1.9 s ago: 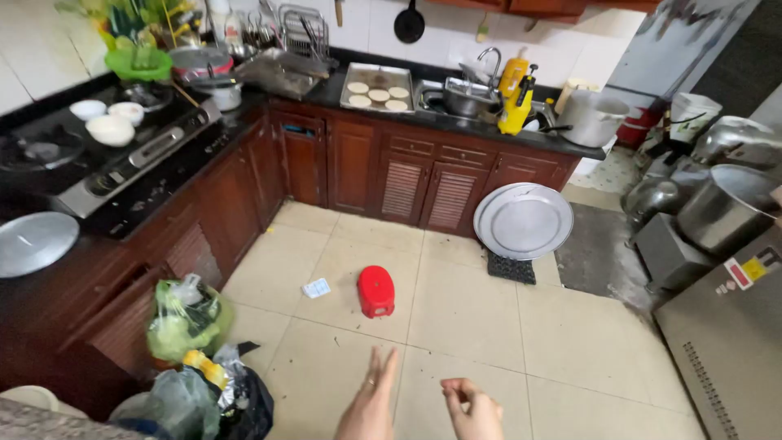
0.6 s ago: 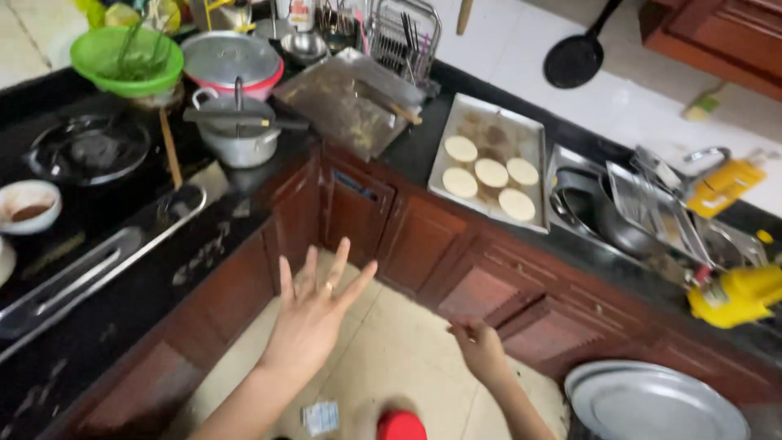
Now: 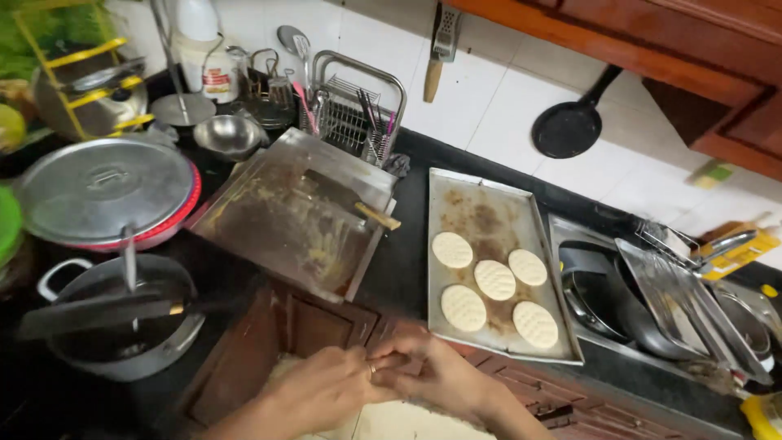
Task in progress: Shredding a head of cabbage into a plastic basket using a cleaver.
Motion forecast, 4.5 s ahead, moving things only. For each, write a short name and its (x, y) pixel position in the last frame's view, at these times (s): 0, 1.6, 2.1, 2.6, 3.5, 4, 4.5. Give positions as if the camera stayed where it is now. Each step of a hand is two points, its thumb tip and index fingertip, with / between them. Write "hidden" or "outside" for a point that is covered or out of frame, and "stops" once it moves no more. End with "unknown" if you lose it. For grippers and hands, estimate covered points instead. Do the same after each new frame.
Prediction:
wooden-handled cleaver with slicing guard: (436, 51) (436, 51) (436, 51) (436, 51) (468, 43) (457, 34) (455, 34)
white plastic grater-peeler: (447, 33) hidden (474, 6) (476, 6) hidden hidden (504, 99)
left hand: (373, 391)/(391, 392) (373, 358)/(371, 333) unknown
right hand: (378, 376)/(370, 361) (485, 15)/(482, 10) (478, 25)/(479, 21) (472, 27)/(466, 18) outside/(528, 15) (540, 60)/(540, 68) (503, 132)/(511, 129)

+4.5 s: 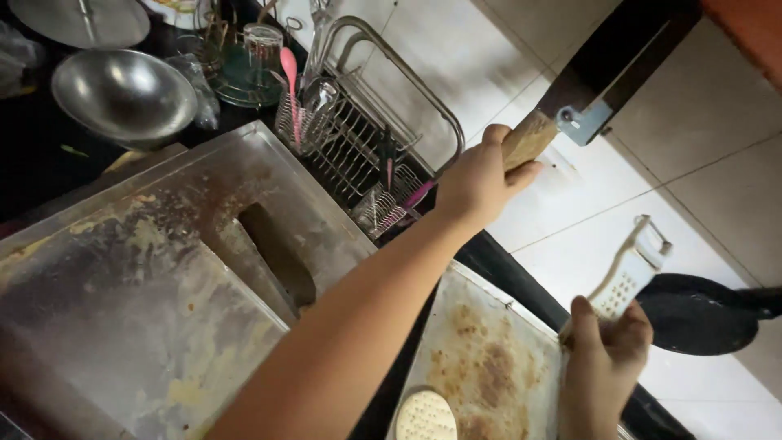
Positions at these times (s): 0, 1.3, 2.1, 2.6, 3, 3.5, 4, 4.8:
wooden-handled cleaver with slicing guard: (584, 88) outside hidden hidden hidden hidden hidden hidden
white plastic grater-peeler: (623, 284) (191, 400) hidden hidden hidden hidden hidden hidden
left hand: (537, 164)/(508, 149) outside unknown
right hand: (581, 301)/(597, 304) (189, 401)/(194, 374) outside unknown

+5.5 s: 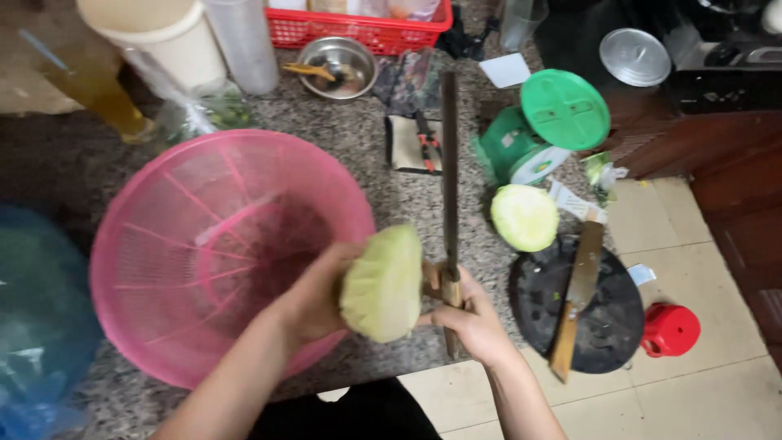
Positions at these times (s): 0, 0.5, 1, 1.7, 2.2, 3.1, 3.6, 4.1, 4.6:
wooden-handled cleaver with slicing guard: (451, 214) (391, 237) (399, 230) (294, 269) (280, 287) (287, 265) (275, 278) (271, 314) (284, 264)
pale green cabbage half: (384, 284) (217, 303) (294, 287) (308, 260) (292, 269) (293, 271) (288, 271) (293, 265) (290, 276)
pink plastic basket: (232, 257) (284, 273) (310, 287) stops
left hand: (372, 255)/(400, 270) (195, 264)/(263, 264) (276, 241)/(324, 243) (275, 228)/(318, 226) (280, 241)/(304, 239) (274, 237)/(302, 233) (254, 243)/(295, 228) (280, 237)/(306, 232) (274, 238)/(303, 233)
right hand: (429, 319)/(428, 281) (371, 313)/(379, 291) (395, 328)/(434, 282) (323, 339)/(330, 309) (312, 355)/(318, 325) (314, 320)/(314, 299) (304, 346)/(310, 317) (304, 366)/(304, 339) (307, 318)/(309, 297)

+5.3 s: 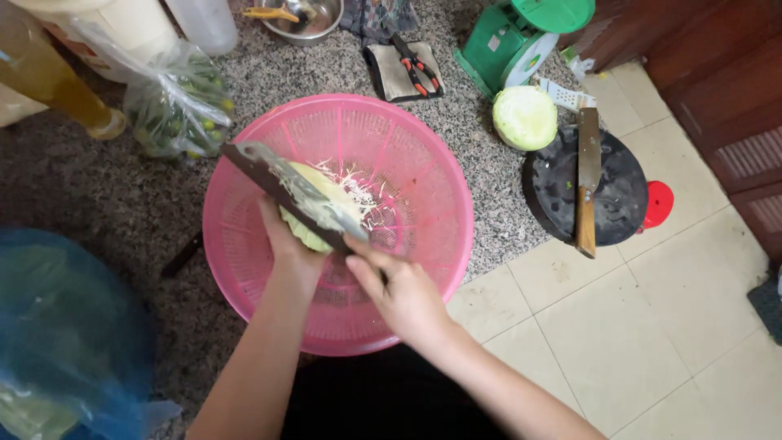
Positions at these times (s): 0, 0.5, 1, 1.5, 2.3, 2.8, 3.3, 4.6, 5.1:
wooden-handled cleaver with slicing guard: (312, 205) (323, 216) (319, 224) (322, 219) (382, 188) (402, 220) (402, 220) (371, 217) (298, 235)
pale green cabbage half: (320, 208) (312, 210) (321, 212) (319, 211) (315, 217) (328, 229) (373, 276) (288, 236) (297, 214)
small green cabbage leaf: hidden hidden hidden hidden hidden hidden (354, 203) (471, 211) (471, 211)
left hand: (266, 192)/(295, 177) (265, 188)/(297, 175) (275, 195)/(300, 179) (277, 186)/(302, 172) (256, 198)/(294, 180) (271, 197)/(322, 191) (323, 220)/(365, 219) (227, 207)/(280, 200) (240, 194)/(292, 181)
right hand: (350, 264)/(340, 244) (356, 263)/(347, 247) (361, 278)/(352, 257) (357, 273)/(349, 255) (398, 223)/(394, 210) (347, 290)/(333, 239) (363, 207)/(378, 205) (398, 265)/(395, 237) (357, 295)/(346, 268)

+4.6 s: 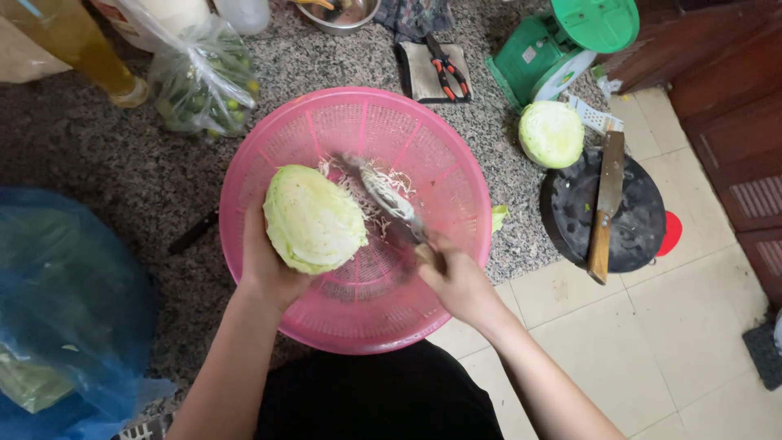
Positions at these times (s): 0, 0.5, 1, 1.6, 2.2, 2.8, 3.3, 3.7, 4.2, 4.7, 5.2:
wooden-handled cleaver with slicing guard: (393, 208) (324, 219) (320, 218) (349, 191) (336, 181) (328, 207) (348, 189) (338, 214) (348, 179) (333, 187) (342, 189)
pale green cabbage half: (313, 219) (321, 197) (314, 196) (330, 202) (324, 203) (321, 197) (328, 205) (327, 194) (334, 205) (327, 204) (326, 206)
left hand: (257, 183)/(307, 181) (268, 171)/(319, 163) (265, 166)/(307, 155) (293, 164)/(324, 158) (295, 164)/(320, 158) (267, 167)/(314, 151) (296, 168)/(329, 166) (290, 160)/(322, 156) (297, 169)/(335, 163) (287, 163)/(324, 156) (293, 172)/(323, 167)
right hand: (417, 260)/(415, 231) (378, 287)/(369, 258) (365, 279)/(359, 253) (379, 243)/(367, 226) (365, 237)/(355, 220) (366, 274)/(359, 247) (374, 246)/(366, 234) (375, 285)/(369, 254) (376, 246)/(373, 222) (361, 252)/(352, 230) (369, 241)/(359, 223)

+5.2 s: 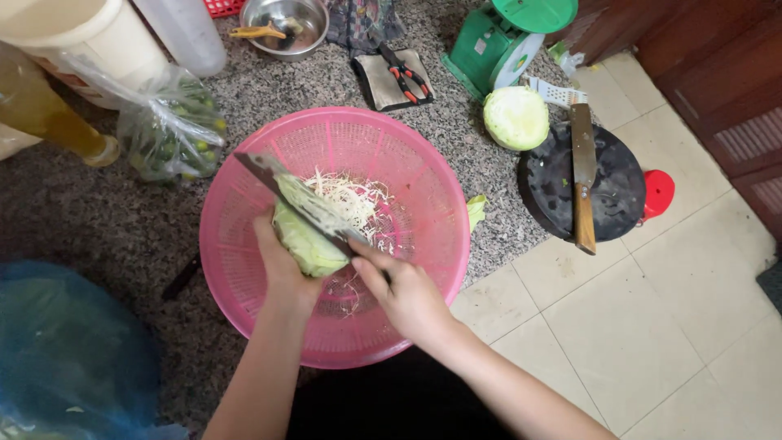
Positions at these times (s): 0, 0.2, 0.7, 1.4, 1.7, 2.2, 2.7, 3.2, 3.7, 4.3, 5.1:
wooden-handled cleaver with slicing guard: (318, 214) (313, 217) (368, 215) (381, 234) (374, 229) (374, 155) (331, 217) (318, 214) (305, 255) (305, 220) (305, 236)
pale green cabbage half: (310, 232) (309, 239) (316, 234) (292, 227) (331, 261) (358, 289) (320, 232) (315, 223) (301, 224) (305, 233) (304, 234)
left hand: (271, 206)/(302, 195) (266, 209)/(299, 196) (261, 216)/(288, 198) (229, 226)/(263, 189) (250, 231)/(281, 235) (293, 223)/(367, 231) (269, 198)/(315, 190) (264, 203)/(311, 184) (240, 203)/(293, 181) (251, 215)/(293, 197) (260, 217)/(305, 204)
right hand: (352, 259)/(342, 243) (347, 263)/(339, 250) (391, 245)/(378, 256) (400, 262)/(393, 279) (372, 266)/(390, 281) (371, 248)/(391, 195) (379, 281)/(375, 255) (364, 278)/(358, 252) (361, 313)/(355, 284) (349, 277)/(344, 253) (357, 291)/(351, 265)

